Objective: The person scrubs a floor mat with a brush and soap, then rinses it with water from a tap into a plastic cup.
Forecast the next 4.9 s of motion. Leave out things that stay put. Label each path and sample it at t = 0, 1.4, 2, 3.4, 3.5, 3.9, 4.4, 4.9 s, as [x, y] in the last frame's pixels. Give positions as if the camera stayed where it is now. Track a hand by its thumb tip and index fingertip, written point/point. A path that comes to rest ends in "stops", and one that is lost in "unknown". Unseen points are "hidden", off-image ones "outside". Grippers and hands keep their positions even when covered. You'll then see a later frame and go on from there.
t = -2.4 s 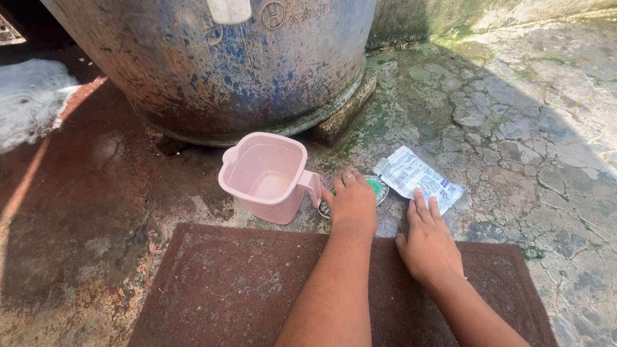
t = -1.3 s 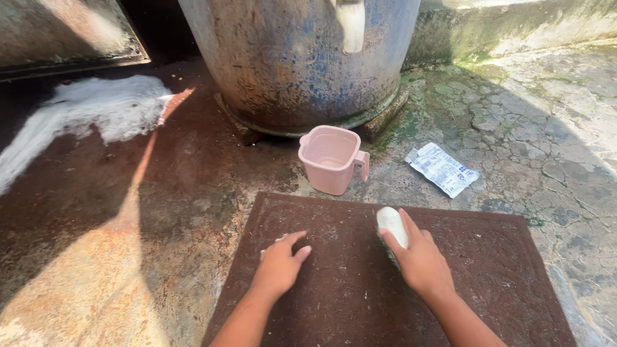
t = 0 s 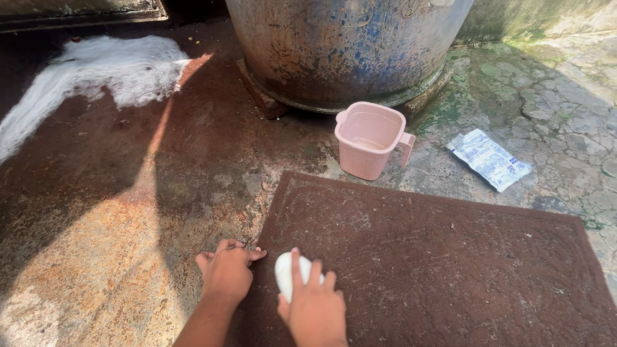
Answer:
white oval scrub brush: [296, 280] [358, 246] [370, 236] [391, 239] [438, 239] [322, 293] [435, 233] [312, 256]
left hand: [241, 270]/[263, 255] [246, 244]/[251, 231] [249, 267]/[251, 251] [279, 257]/[281, 227] [278, 261]/[280, 230] [286, 254]/[287, 224] [267, 254]/[271, 225] [229, 262]/[260, 221]
right hand: [287, 299]/[302, 249] [341, 264]/[371, 224] [352, 252]/[378, 211] [376, 261]/[414, 226] [419, 245]/[457, 220] [312, 321]/[339, 270] [411, 241]/[453, 213] [298, 281]/[325, 233]

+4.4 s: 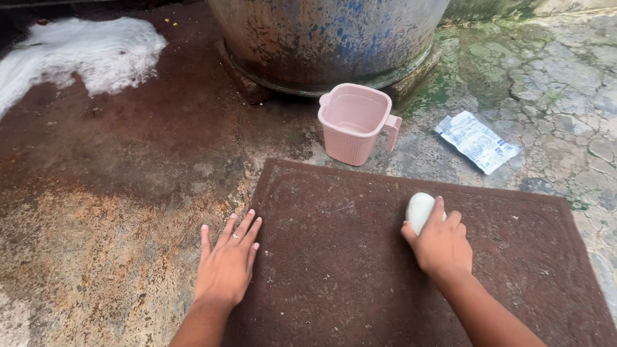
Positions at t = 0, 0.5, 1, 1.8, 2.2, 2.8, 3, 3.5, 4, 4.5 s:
white oval scrub brush: [425, 218] [301, 244] [402, 197] [303, 195] [321, 176] [335, 183] [288, 204] [371, 197] [404, 191] [325, 213]
left hand: [255, 244]/[259, 214] [216, 253]/[247, 210] [244, 245]/[265, 202] [232, 223]/[249, 189] [227, 221]/[243, 183] [260, 199]/[251, 176] [286, 194]/[278, 176] [301, 206]/[292, 180] [298, 216]/[298, 191] [308, 200]/[311, 177]
right hand: [402, 226]/[443, 197] [287, 270]/[315, 221] [371, 202]/[420, 181] [292, 217]/[320, 176] [309, 190]/[331, 155] [318, 192]/[348, 162] [277, 216]/[294, 185] [350, 213]/[386, 180] [385, 203]/[417, 169] [317, 237]/[333, 189]

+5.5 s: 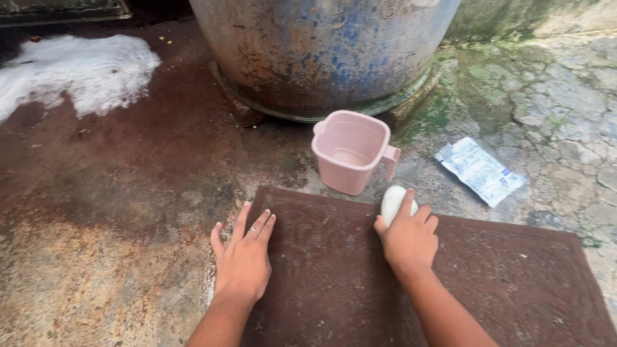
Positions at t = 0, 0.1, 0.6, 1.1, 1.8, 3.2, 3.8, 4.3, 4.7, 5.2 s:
white oval scrub brush: [398, 209] [377, 215] [391, 211] [287, 268] [249, 302] [356, 276] [464, 293] [344, 343] [436, 286] [459, 249]
left hand: [253, 252]/[271, 214] [243, 249]/[260, 213] [236, 252]/[243, 227] [245, 260]/[256, 231] [236, 273]/[240, 232] [241, 288]/[250, 263] [296, 291]/[311, 261] [336, 295]/[353, 254] [343, 256]/[360, 236] [350, 257]/[368, 223]
right hand: [373, 221]/[412, 190] [353, 228]/[395, 196] [375, 227]/[410, 197] [279, 298]/[302, 240] [237, 341]/[258, 273] [342, 296]/[375, 253] [441, 303]/[483, 267] outside/[351, 313] [417, 310]/[458, 266] [436, 257]/[471, 224]

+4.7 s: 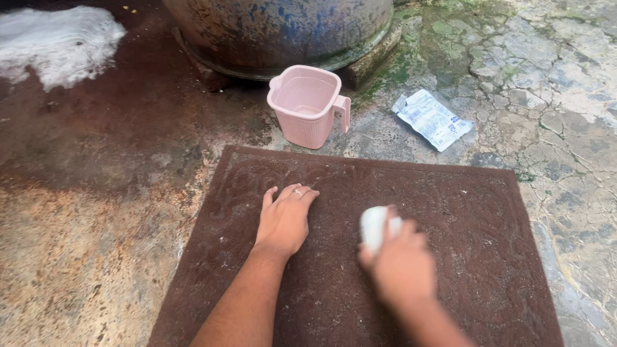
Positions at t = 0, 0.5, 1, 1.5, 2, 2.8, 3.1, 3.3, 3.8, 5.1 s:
white oval scrub brush: [381, 231] [403, 198] [392, 181] [358, 181] [362, 177] [397, 173] [351, 183] [360, 180] [361, 176] [356, 188]
left hand: [298, 210]/[314, 191] [305, 210]/[322, 180] [298, 201]/[304, 175] [312, 208]/[310, 178] [319, 207]/[305, 181] [317, 197]/[304, 178] [325, 199]/[306, 182] [323, 198]/[306, 176] [329, 196]/[322, 169] [338, 197]/[338, 166]
right hand: [364, 252]/[401, 213] [383, 207]/[415, 176] [375, 192]/[404, 162] [346, 197]/[369, 159] [352, 193]/[366, 157] [376, 184]/[397, 151] [339, 199]/[355, 158] [351, 199]/[363, 159] [346, 194]/[363, 155] [345, 205]/[356, 167]

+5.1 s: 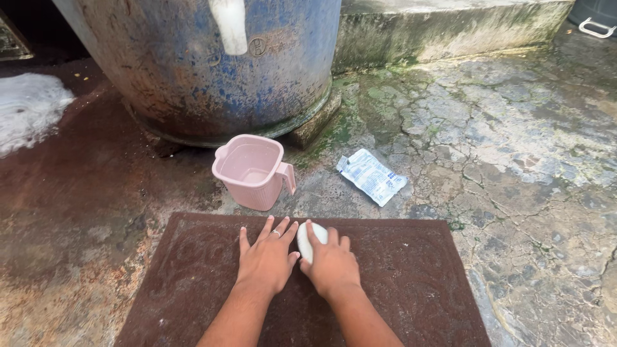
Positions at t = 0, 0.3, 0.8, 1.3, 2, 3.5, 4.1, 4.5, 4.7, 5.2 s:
white oval scrub brush: [313, 244] [359, 233] [367, 237] [339, 237] [372, 228] [365, 227] [411, 250] [409, 242] [419, 244] [421, 248]
left hand: [295, 256]/[293, 223] [290, 260]/[289, 227] [289, 260]/[291, 227] [294, 263]/[294, 231] [302, 248]/[300, 220] [306, 262]/[308, 227] [318, 261]/[326, 225] [315, 272]/[320, 231] [314, 271]/[318, 233] [333, 269]/[338, 231]
right hand: [303, 264]/[312, 222] [338, 246]/[360, 214] [352, 254]/[364, 220] [326, 258]/[332, 220] [360, 245]/[361, 212] [345, 237]/[366, 210] [384, 256]/[406, 234] [384, 255]/[399, 224] [397, 251]/[417, 223] [399, 256]/[416, 226]

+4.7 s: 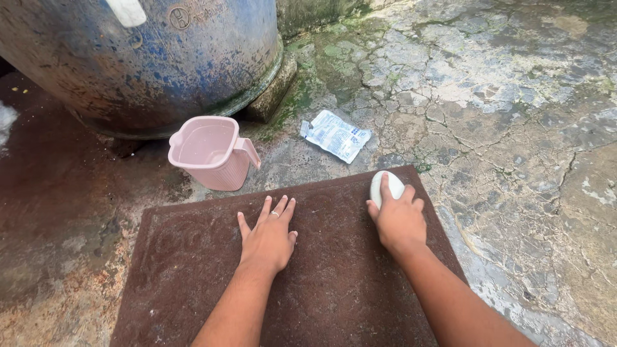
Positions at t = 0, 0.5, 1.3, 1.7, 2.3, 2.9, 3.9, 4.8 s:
white oval scrub brush: [389, 193] [390, 196] [364, 189] [324, 224] [385, 183] [315, 237] [316, 237] [320, 221]
left hand: [292, 237]/[291, 200] [309, 231]/[309, 195] [298, 228]/[297, 193] [287, 233]/[283, 197] [289, 232]/[275, 212] [273, 239]/[282, 214] [237, 251]/[223, 233] [175, 276]/[179, 248]
right hand: [369, 203]/[385, 174] [371, 208]/[384, 177] [358, 207]/[375, 173] [316, 244]/[338, 203] [371, 204]/[399, 170] [311, 260]/[332, 217] [308, 264]/[339, 217] [306, 239]/[335, 200]

